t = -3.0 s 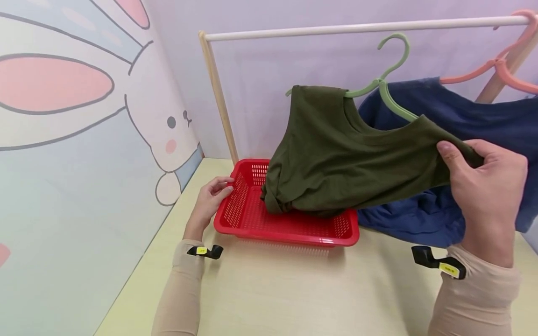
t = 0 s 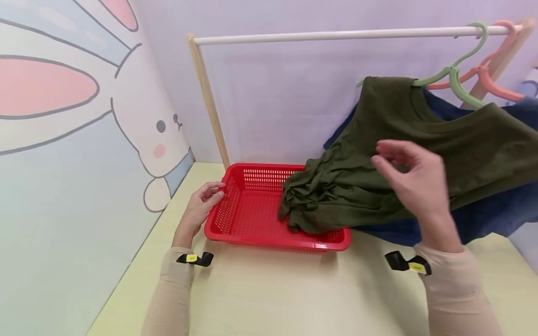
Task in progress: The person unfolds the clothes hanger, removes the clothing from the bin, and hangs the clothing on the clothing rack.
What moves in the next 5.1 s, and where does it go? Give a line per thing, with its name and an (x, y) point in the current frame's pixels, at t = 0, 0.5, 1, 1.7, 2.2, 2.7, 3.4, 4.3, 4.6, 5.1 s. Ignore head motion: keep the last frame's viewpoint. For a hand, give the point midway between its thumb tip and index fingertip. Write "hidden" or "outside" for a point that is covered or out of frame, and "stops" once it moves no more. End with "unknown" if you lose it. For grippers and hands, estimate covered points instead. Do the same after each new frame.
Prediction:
right hand: (381, 151) (344, 182) (343, 191) (360, 178) (409, 160) (427, 156) (417, 155) (342, 180) (334, 194) (338, 195)

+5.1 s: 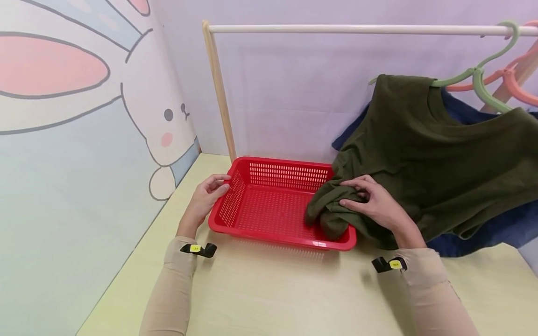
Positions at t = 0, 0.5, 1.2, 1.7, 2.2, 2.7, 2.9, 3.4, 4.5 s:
olive green shirt: (425, 161) (425, 160) (428, 158) (431, 153) (435, 149) (435, 148) (435, 148) (428, 159) (428, 159)
right hand: (345, 195) (348, 196) (364, 187) (396, 175) (429, 164) (441, 161) stops

